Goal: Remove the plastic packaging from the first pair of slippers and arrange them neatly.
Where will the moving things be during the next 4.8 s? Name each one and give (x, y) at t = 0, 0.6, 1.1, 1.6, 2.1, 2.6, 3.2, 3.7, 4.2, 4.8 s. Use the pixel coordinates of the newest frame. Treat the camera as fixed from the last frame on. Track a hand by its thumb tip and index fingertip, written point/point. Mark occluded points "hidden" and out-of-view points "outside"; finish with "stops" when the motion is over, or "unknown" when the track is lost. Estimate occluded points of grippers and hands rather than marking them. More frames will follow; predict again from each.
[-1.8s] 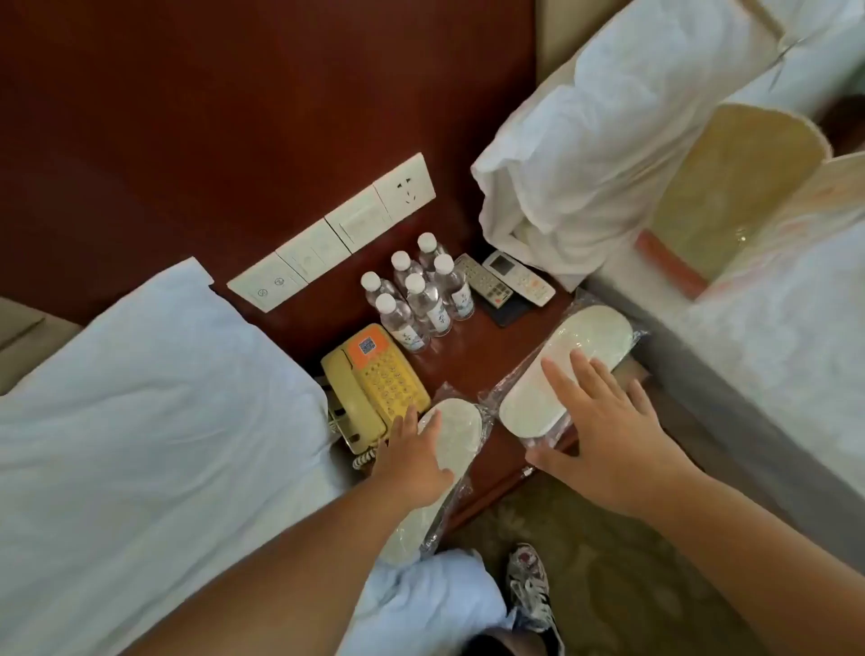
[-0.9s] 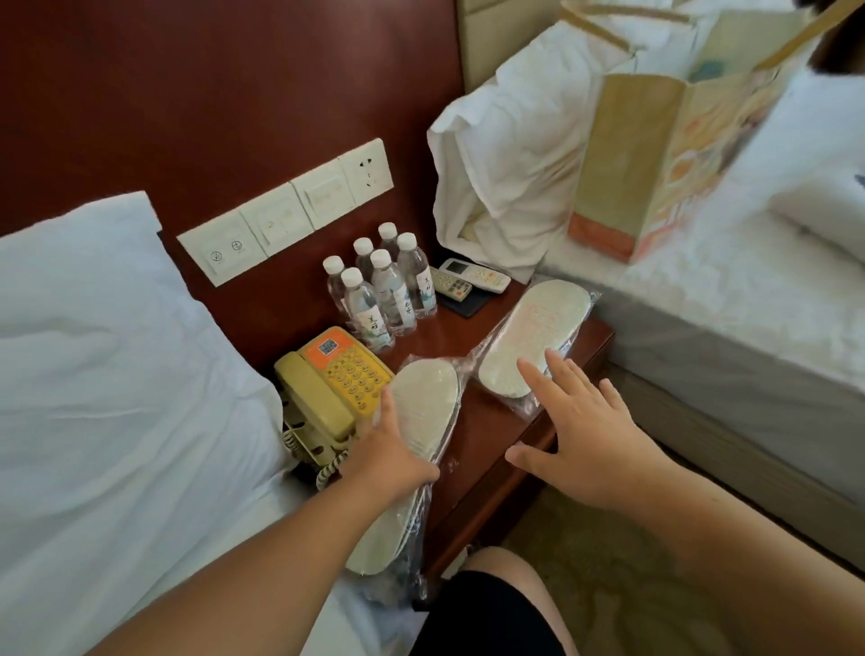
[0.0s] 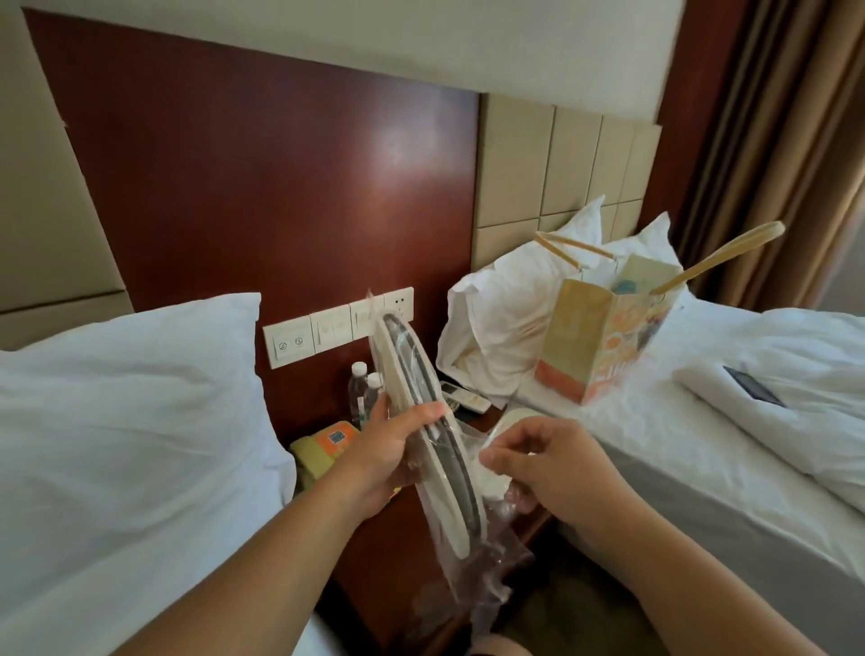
dark-trimmed pair of slippers: (427, 433) (436, 434) (442, 414) (448, 411) (452, 407) (452, 417) (472, 428) (489, 430) (478, 438) (520, 435)
torn clear plastic wrapper: (443, 480) (454, 484) (451, 469) (453, 445) (456, 438) (451, 444) (439, 443) (453, 452) (413, 457) (379, 448)
left hand: (445, 410)/(428, 394) (428, 385)/(457, 405) (424, 380)/(454, 405) (446, 383)/(455, 400) (446, 376)/(441, 388) (421, 364)/(424, 376) (409, 362)/(420, 376) (423, 364)/(425, 392) (413, 395)/(405, 409) (364, 410)/(335, 397)
right hand: (475, 457)/(489, 458) (485, 483)/(486, 468) (498, 454)/(487, 422) (490, 480)/(475, 435) (504, 482)/(493, 442) (512, 487)/(503, 464) (541, 502)/(522, 466) (574, 493)/(545, 466) (557, 509)/(514, 486) (623, 481)/(590, 458)

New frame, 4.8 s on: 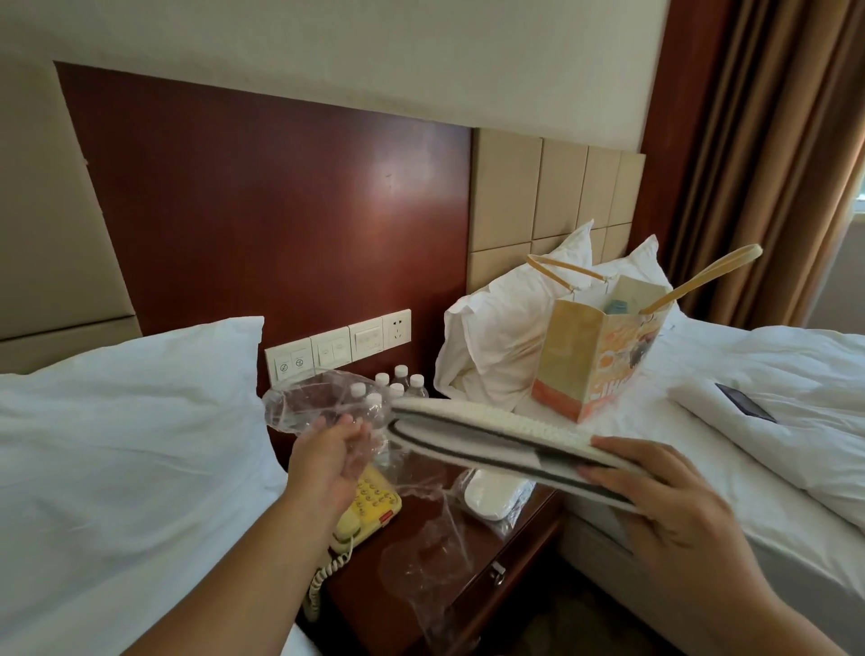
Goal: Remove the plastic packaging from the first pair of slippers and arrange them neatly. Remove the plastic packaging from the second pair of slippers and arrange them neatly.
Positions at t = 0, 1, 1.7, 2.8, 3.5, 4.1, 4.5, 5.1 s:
dark-trimmed pair of slippers: (514, 449) (507, 447) (429, 462) (399, 509) (396, 518) (402, 521) stops
torn clear plastic wrapper: (378, 467) (406, 535) (481, 550) stops
white slipper with logo: (497, 487) (497, 487) (497, 487) (497, 487) (497, 487) (502, 435) (511, 421) (525, 404)
clear plastic bag: (495, 495) (495, 495) (495, 495) (495, 495) (495, 495) (498, 436) (505, 425) (547, 418)
left hand: (364, 429)/(336, 417) (395, 538)/(367, 549) (457, 490)/(440, 469) (374, 538)/(343, 502) (384, 498)/(369, 469) (403, 497)/(390, 471) (414, 498)/(409, 477) (479, 466)/(483, 480)
right hand: (613, 492)/(580, 470) (557, 504)/(554, 473) (452, 556)/(463, 485) (424, 552)/(435, 513) (414, 549)/(421, 529) (492, 501)/(527, 522) (512, 479)/(515, 485) (512, 466)/(521, 469)

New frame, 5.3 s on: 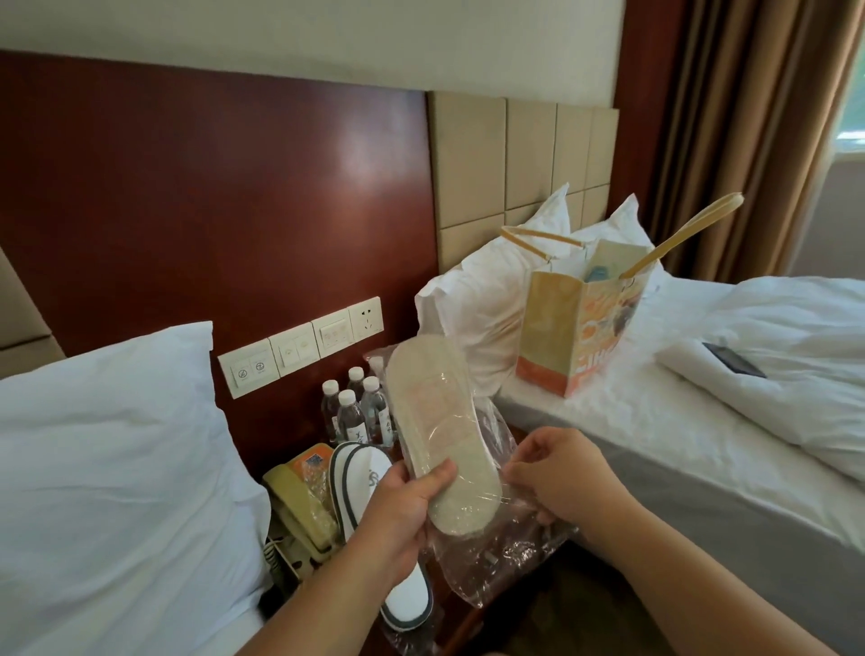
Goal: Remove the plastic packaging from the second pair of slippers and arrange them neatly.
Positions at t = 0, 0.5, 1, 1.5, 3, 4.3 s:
white slipper with logo: (442, 433) (392, 417) (411, 422) (424, 399) (409, 442) (398, 416)
clear plastic bag: (459, 473) (417, 443) (433, 442) (439, 422) (449, 487) (403, 431)
left hand: (459, 468)/(446, 461) (416, 444)/(405, 441) (426, 441)/(445, 450) (440, 421)/(448, 433) (434, 451)/(444, 449) (398, 406)/(410, 408)
right hand: (507, 468)/(514, 470) (526, 441)/(522, 416) (477, 462)/(483, 457) (484, 447)/(469, 432) (521, 430)/(534, 436) (504, 446)/(496, 441)

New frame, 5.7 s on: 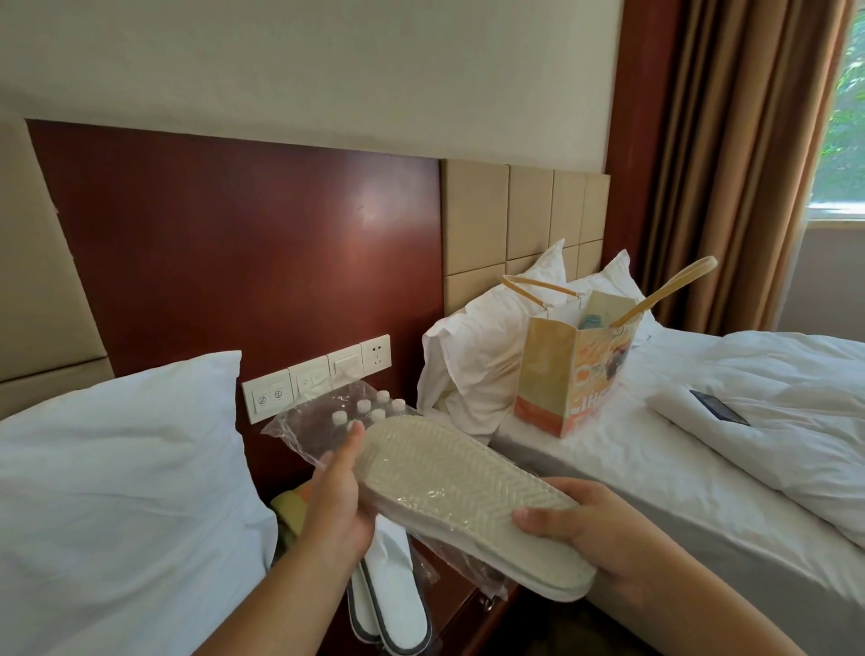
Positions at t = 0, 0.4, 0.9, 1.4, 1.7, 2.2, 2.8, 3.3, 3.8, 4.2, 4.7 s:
white slipper with logo: (470, 500) (466, 494) (488, 500) (583, 447) (592, 459) (593, 480) (544, 458) (498, 440) (493, 422) (555, 420) (546, 437)
white slipper with logo: hidden hidden hidden (567, 465) (578, 476) (583, 493) (532, 468) (477, 447) (467, 435) (455, 450) (472, 466)
clear plastic bag: (385, 473) (387, 455) (369, 428) (412, 466) (443, 495) (466, 513) (470, 532) stops
left hand: (366, 426)/(370, 433) (446, 466)/(432, 461) (421, 435)/(401, 434) (429, 477)/(395, 455) (463, 498)/(426, 478) (496, 498)/(459, 498) (475, 455)/(468, 457) (489, 467)/(489, 434) (486, 469)/(487, 428) (441, 458)/(417, 393) (462, 430)/(420, 387)
right hand: (510, 524)/(505, 500) (505, 524)/(501, 488) (531, 536)/(523, 494) (627, 486)/(616, 464) (626, 485)/(620, 471) (619, 494)/(617, 484) (563, 473)/(572, 460) (520, 467)/(532, 454) (473, 478)/(524, 425) (554, 460)/(587, 374) (507, 449)/(554, 404)

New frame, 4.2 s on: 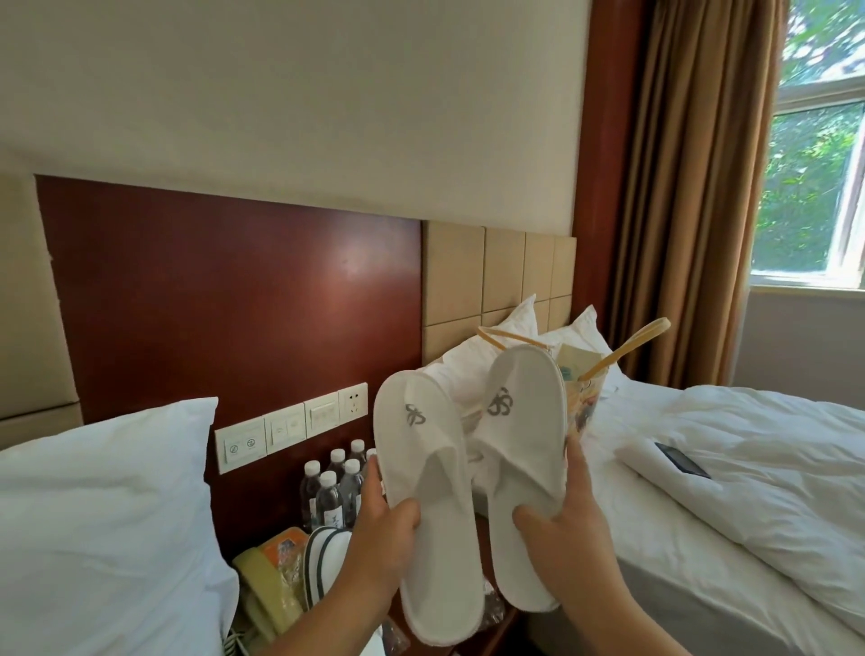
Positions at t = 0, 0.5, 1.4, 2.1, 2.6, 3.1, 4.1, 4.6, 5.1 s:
white slipper with logo: (524, 473) (515, 490) (517, 488) (517, 498) (488, 520) (465, 508) (423, 503) (432, 518) (431, 517)
white slipper with logo: (430, 503) (446, 519) (411, 496) (414, 501) (442, 520) (506, 470) (513, 501) (521, 511) (505, 512)
left hand: (416, 511)/(394, 444) (437, 483)/(398, 440) (394, 467)/(381, 448) (400, 468)/(381, 448) (471, 510)/(441, 456) (435, 482)/(450, 479) (394, 477)/(405, 468) (431, 499)/(412, 461) (407, 522)/(419, 524)
right hand: (524, 513)/(553, 429) (480, 502)/(523, 458) (508, 522)/(578, 445) (506, 537)/(511, 491) (492, 530)/(466, 514) (482, 534)/(473, 498) (520, 536)/(534, 514) (527, 517)/(519, 516) (456, 524)/(508, 491)

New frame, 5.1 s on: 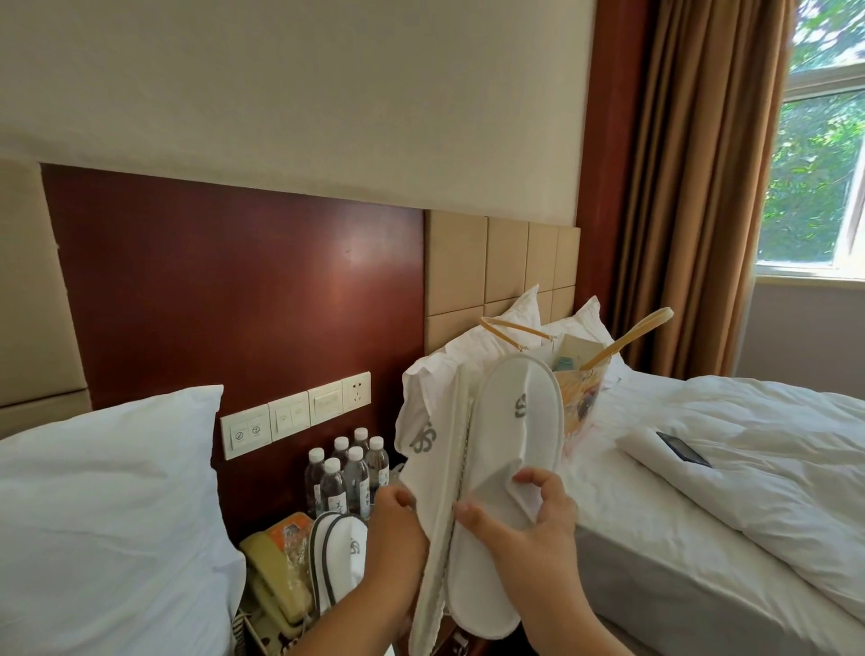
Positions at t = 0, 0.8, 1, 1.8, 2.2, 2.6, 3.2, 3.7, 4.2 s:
white slipper with logo: (432, 500) (429, 462) (423, 452) (400, 439) (418, 446) (419, 452) (431, 443) (431, 443) (437, 460)
white slipper with logo: (506, 494) (499, 470) (506, 465) (482, 476) (505, 478) (523, 453) (540, 460) (549, 457) (541, 463)
left hand: (410, 505)/(421, 507) (435, 470)/(452, 433) (440, 467)/(440, 467) (454, 429)/(440, 425) (481, 430)/(458, 426) (489, 435)/(457, 419) (455, 435)/(458, 422) (454, 437)/(456, 420) (463, 438)/(463, 427)
right hand: (457, 505)/(509, 474) (465, 487)/(504, 448) (481, 466)/(530, 427) (508, 458)/(543, 492) (497, 460)/(476, 454) (499, 450)/(483, 428) (508, 438)/(500, 440) (520, 443)/(522, 400) (519, 434)/(513, 432)

